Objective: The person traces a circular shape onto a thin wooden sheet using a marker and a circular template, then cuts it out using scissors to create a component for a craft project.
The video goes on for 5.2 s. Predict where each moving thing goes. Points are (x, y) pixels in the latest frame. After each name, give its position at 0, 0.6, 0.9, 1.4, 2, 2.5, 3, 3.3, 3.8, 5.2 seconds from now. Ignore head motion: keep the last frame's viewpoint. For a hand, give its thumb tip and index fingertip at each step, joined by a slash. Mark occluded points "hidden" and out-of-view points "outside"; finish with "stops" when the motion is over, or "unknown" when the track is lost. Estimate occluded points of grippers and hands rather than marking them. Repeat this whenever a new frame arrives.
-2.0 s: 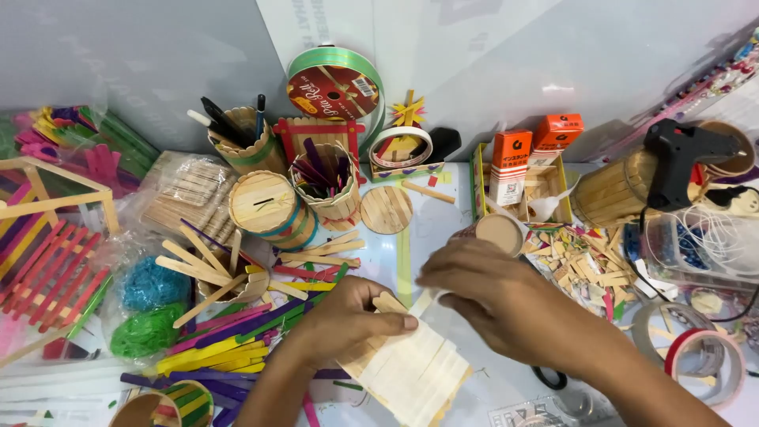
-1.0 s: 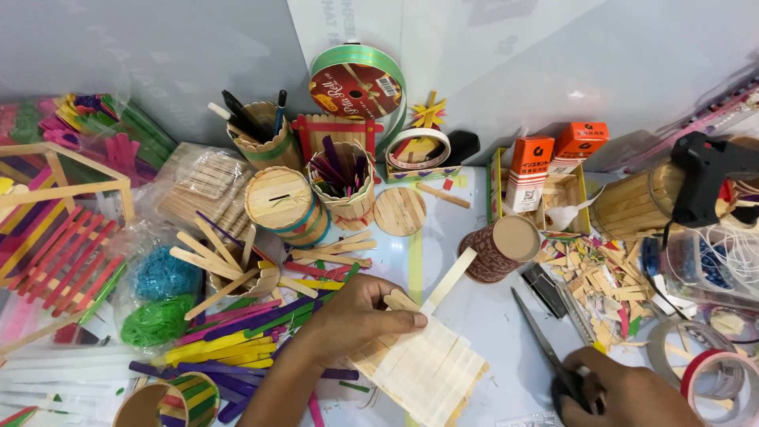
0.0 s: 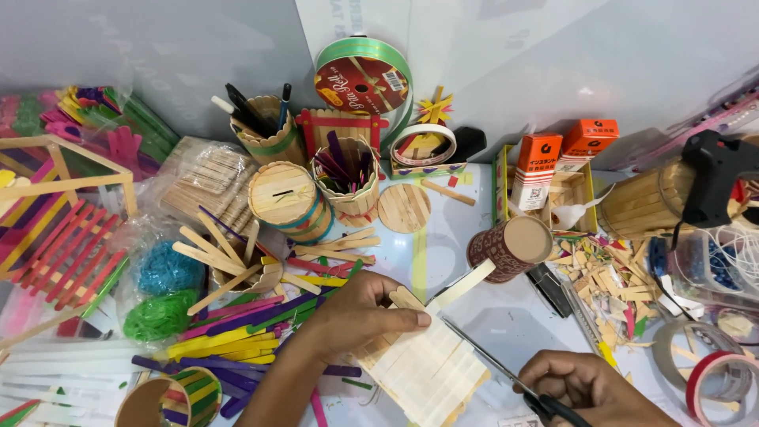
taped popsicle-stick panel: (422, 361) (427, 363) (426, 360) (428, 369) (441, 355) (412, 362) (405, 328) (402, 290) (414, 270) (405, 252)
cream masking tape roll: (463, 285) (469, 288) (468, 287) (475, 287) (411, 304) stops
black-handled scissors: (514, 380) (498, 373) (494, 368) (499, 360) (506, 382) (496, 370) (496, 351) stops
maroon printed paper cup: (509, 248) (509, 248) (509, 248) (509, 248) (509, 248) (509, 248) (509, 248) (509, 248) (554, 245) (440, 287)
left hand: (431, 321)/(423, 324) (435, 326)/(434, 324) (434, 321)/(434, 318) (436, 333)/(445, 322) (444, 323)/(443, 315) (425, 324)/(420, 323) (405, 296)/(408, 296) (390, 265)/(387, 276) (383, 250)/(389, 265) (375, 243)/(383, 252)
right hand: (543, 409)/(517, 387) (511, 402)/(491, 377) (508, 399)/(489, 374) (508, 394)/(493, 360) (508, 404)/(492, 384) (525, 388)/(490, 365) (580, 358)/(501, 339) (533, 288)/(560, 220) (552, 262)/(593, 209) (445, 347)/(457, 319)

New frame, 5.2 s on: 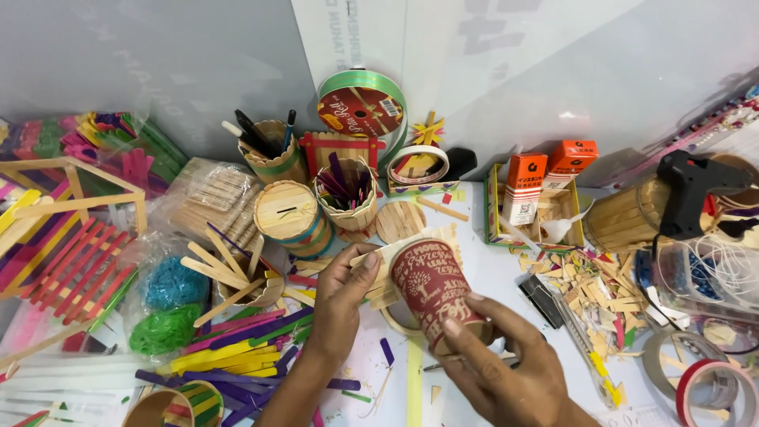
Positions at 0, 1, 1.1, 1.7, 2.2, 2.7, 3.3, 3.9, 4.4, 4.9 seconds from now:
taped popsicle-stick panel: (403, 263) (398, 265) (397, 263) (397, 264) (396, 263) (395, 262) (390, 261) (392, 264) (390, 262) (398, 284)
maroon printed paper cup: (436, 294) (436, 296) (435, 294) (437, 295) (435, 294) (439, 287) (439, 282) (430, 296) (432, 289) (459, 282)
left hand: (375, 255)/(383, 263) (389, 259)/(406, 271) (389, 259)/(405, 278) (392, 267)/(407, 280) (384, 261)/(404, 276) (380, 264)/(357, 301) (375, 262)/(356, 299) (367, 263)/(344, 300) (374, 261)/(379, 291) (401, 270)/(409, 278)
right hand: (443, 354)/(453, 325) (439, 356)/(439, 342) (443, 356)/(441, 341) (442, 357)/(443, 336) (439, 354)/(444, 328) (449, 354)/(452, 312) (456, 344)/(460, 301) (430, 367)/(436, 341) (438, 361)/(446, 327) (482, 344)/(494, 291)

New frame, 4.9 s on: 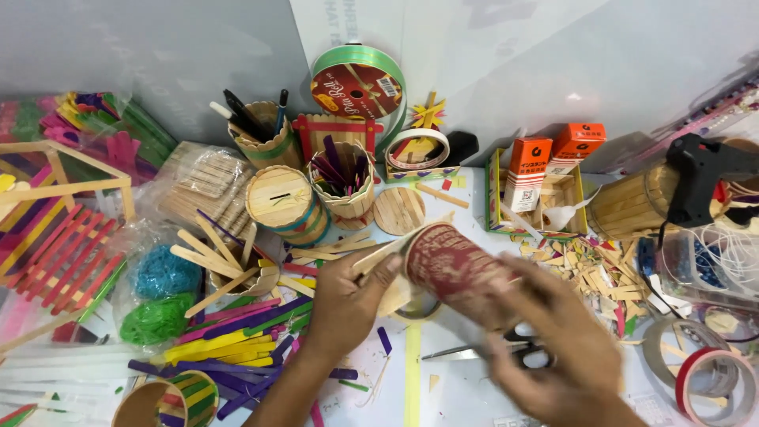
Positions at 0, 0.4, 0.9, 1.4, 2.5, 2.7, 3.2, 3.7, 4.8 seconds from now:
taped popsicle-stick panel: (396, 275) (378, 245) (370, 247) (361, 266) (437, 261) (442, 264) (443, 274) (443, 274) (434, 294)
cream masking tape roll: (413, 294) (413, 294) (413, 294) (440, 265) (498, 183) stops
maroon printed paper cup: (460, 274) (537, 379) (525, 407) (525, 407) (525, 407) (525, 407) (525, 407) (540, 353) (444, 299)
left hand: (399, 261)/(407, 269) (356, 241)/(353, 243) (341, 238)/(336, 268) (320, 248)/(328, 265) (413, 281)/(403, 223) (414, 276)/(413, 241) (403, 274)/(409, 258) (416, 277)/(382, 253) (410, 268)/(412, 258)
right hand: (483, 337)/(496, 283) (543, 370)/(523, 351) (485, 350)/(474, 324) (452, 297)/(439, 286) (512, 165)/(521, 166) (514, 182)/(517, 174) outside/(493, 373) (562, 395)/(544, 310) (454, 330)/(422, 281)

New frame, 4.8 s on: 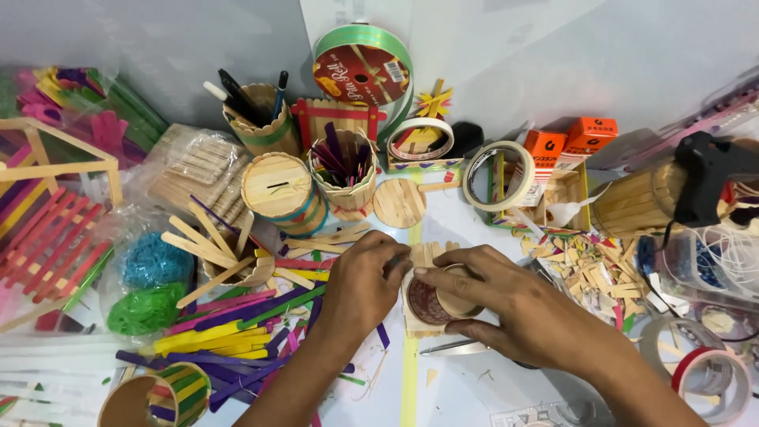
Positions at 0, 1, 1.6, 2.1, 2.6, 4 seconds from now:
left hand: (407, 261)/(409, 250) (406, 283)/(414, 261) (406, 284)/(414, 262) (396, 274)/(413, 261) (407, 283)/(416, 261) (431, 331)/(473, 329)

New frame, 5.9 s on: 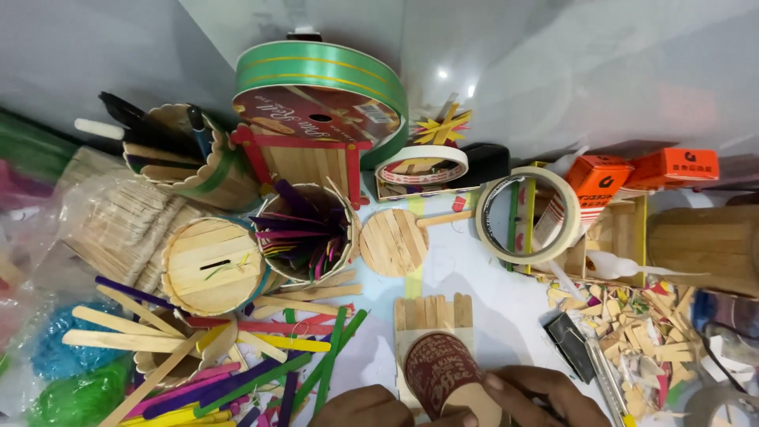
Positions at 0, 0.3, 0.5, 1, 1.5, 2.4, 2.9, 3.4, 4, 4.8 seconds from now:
maroon printed paper cup: (452, 384) (455, 380) (455, 379) (453, 381) (461, 389) outside outside outside outside outside
black marker with white end: (148, 139) (148, 139) (148, 139) (148, 139) (148, 139) (148, 139) (122, 133) (747, 160) (603, 334) (552, 341)
white marker cap: (98, 128) (98, 128) (98, 128) (98, 128) (98, 128) (98, 128) (156, 71) hidden (649, 307) (547, 355)
left hand: (424, 414)/outside (432, 423)/outside (434, 414)/(431, 423) (466, 420)/(461, 399) outside/(477, 413) outside outside outside outside outside
right hand: (493, 409)/(483, 382) (496, 411)/(484, 374) (493, 407)/(486, 374) (490, 400)/(489, 374) (513, 409)/(492, 359) (159, 193)/(159, 186) (85, 118)/(89, 98) (718, 423)/(729, 179) (593, 369)/(582, 296) (546, 336)/(538, 354)

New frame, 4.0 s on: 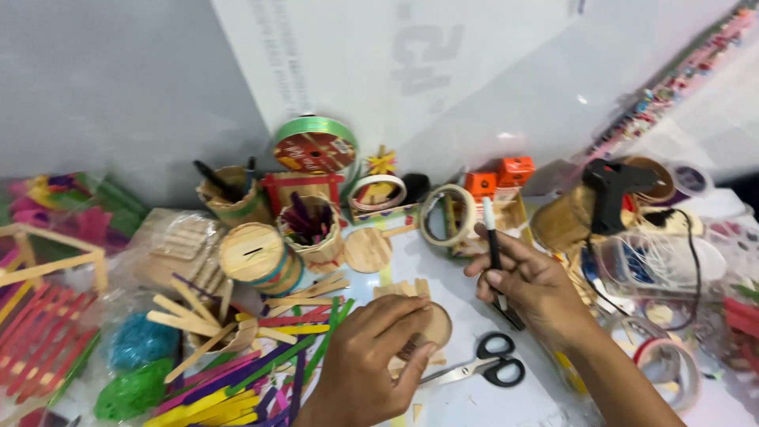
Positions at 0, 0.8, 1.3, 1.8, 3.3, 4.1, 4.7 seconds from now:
black marker with white end: (495, 259) (475, 282) (484, 278) (493, 291) (436, 416) (429, 403) (431, 408)
white marker cap: (489, 213) (455, 266) (462, 266) (460, 292) stops
right hand: (488, 275)/(474, 236) (466, 274)/(466, 290) (470, 279)/(479, 277) (492, 291)/(510, 301) (411, 394)/(412, 386) (411, 389)/(410, 377) (414, 391)/(414, 386)

